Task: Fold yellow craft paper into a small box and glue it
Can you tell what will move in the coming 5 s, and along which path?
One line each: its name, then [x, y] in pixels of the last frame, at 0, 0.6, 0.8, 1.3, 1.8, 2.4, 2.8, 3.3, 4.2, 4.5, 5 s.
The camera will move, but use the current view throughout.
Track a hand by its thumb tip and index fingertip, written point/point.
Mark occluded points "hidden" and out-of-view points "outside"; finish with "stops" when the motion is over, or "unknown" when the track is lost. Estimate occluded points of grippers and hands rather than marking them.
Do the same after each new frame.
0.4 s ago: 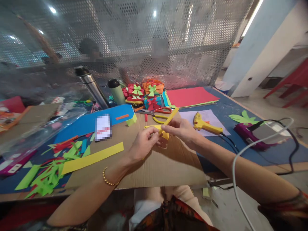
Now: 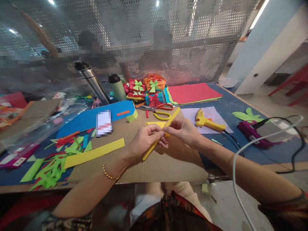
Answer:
narrow folded yellow paper strip: [162, 133] [157, 143] [155, 144] [152, 150] [158, 148] [160, 136] [159, 133] [155, 125] [157, 131] [163, 152] [171, 144]
left hand: [168, 131]/[165, 136] [168, 131]/[166, 136] [168, 132]/[163, 137] [168, 133]/[163, 138] [163, 128]/[163, 133] [162, 127]/[156, 132] [161, 123]/[155, 130] [161, 125]/[155, 131] [163, 127]/[159, 134] [171, 150]/[166, 159] [176, 140]/[174, 147]
right hand: [159, 131]/[163, 134] [160, 128]/[164, 133] [165, 121]/[171, 128] [167, 119]/[168, 132] [168, 118]/[165, 130] [160, 135]/[166, 143] [159, 138]/[166, 143] [158, 136]/[165, 145] [161, 129]/[167, 142] [170, 131]/[165, 132] [169, 130]/[167, 137]

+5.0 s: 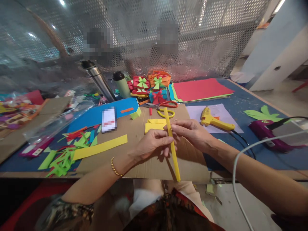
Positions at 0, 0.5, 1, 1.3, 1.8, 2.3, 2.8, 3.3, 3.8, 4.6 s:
narrow folded yellow paper strip: [172, 142] [155, 148] [152, 148] [171, 101] [166, 113] [165, 119] [173, 112] [171, 134] stops
folded yellow paper box: [156, 125] [156, 125] [156, 125] [156, 125] [161, 130] [159, 128] [162, 145] [157, 148] [164, 149] [180, 147]
left hand: [177, 138]/[176, 145] [164, 141]/[155, 143] [162, 144]/[157, 147] [143, 123]/[137, 132] [153, 128]/[146, 134] [150, 119]/[148, 117] [156, 131]/[152, 124] [157, 134]/[152, 129] [163, 138]/[159, 136] [170, 141]/[168, 142]
right hand: [169, 128]/[168, 135] [174, 126]/[168, 130] [173, 136]/[170, 141] [178, 117]/[180, 119] [171, 125]/[173, 126] [168, 131]/[172, 132] [175, 121]/[181, 125] [174, 126]/[175, 128] [166, 132]/[171, 139] [175, 132]/[179, 141]

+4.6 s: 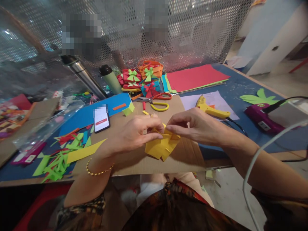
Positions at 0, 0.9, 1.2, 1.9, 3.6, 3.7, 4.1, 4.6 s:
yellow hot glue gun: [206, 108] [206, 108] [206, 108] [206, 108] [200, 124] [199, 126] [194, 131] [192, 132]
narrow folded yellow paper strip: [164, 125] [161, 123] [163, 119] [168, 110] [166, 121] stops
folded yellow paper box: [162, 145] [154, 147] [153, 147] [152, 146] [150, 145] stops
left hand: [162, 136]/[161, 136] [155, 135]/[152, 134] [155, 135]/[153, 133] [157, 133]/[153, 133] [154, 131]/[150, 132] stops
right hand: [166, 126]/[171, 135] [175, 131]/[177, 134] [175, 133]/[175, 135] [167, 128]/[176, 132] [203, 128]/[202, 134] unknown

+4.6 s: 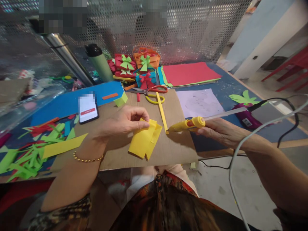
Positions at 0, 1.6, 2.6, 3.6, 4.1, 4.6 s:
yellow hot glue gun: [190, 124] [201, 108] [204, 108] stops
narrow folded yellow paper strip: [162, 113] [162, 113] [157, 115] [178, 74] [172, 78] [169, 80]
right hand: [195, 130]/[191, 136] [202, 115]/[198, 118] [160, 118]/[167, 121] [160, 95]/[167, 102] [156, 100]/[166, 107] [155, 101]/[165, 107]

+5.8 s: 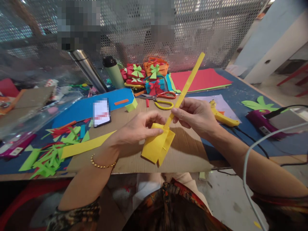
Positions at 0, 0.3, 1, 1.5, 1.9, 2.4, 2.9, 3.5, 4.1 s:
narrow folded yellow paper strip: [185, 91] [184, 91] [177, 84] [177, 84] [177, 84] [175, 87] [177, 88] stops
folded yellow paper box: [158, 144] [158, 145] [156, 139] [159, 139] [158, 139] [159, 138] [160, 140] stops
left hand: [165, 131]/[165, 126] [165, 131]/[166, 126] [163, 125]/[165, 110] [166, 125]/[162, 124] [167, 125]/[159, 128] [164, 127]/[161, 125] [165, 129]/[163, 127] stops
right hand: [167, 109]/[175, 114] [167, 109]/[176, 115] [159, 126]/[170, 128] [162, 125]/[172, 130] [163, 126]/[171, 129] [163, 119]/[170, 126] [164, 117]/[172, 124] [163, 118]/[173, 125] [164, 113]/[173, 121]

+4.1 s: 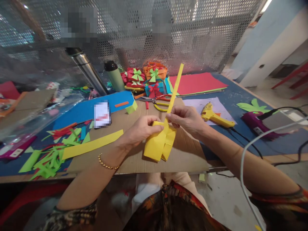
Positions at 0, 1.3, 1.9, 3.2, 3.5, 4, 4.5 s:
narrow folded yellow paper strip: [175, 93] [176, 86] [172, 91] [176, 87] [175, 87] [178, 81] [186, 78]

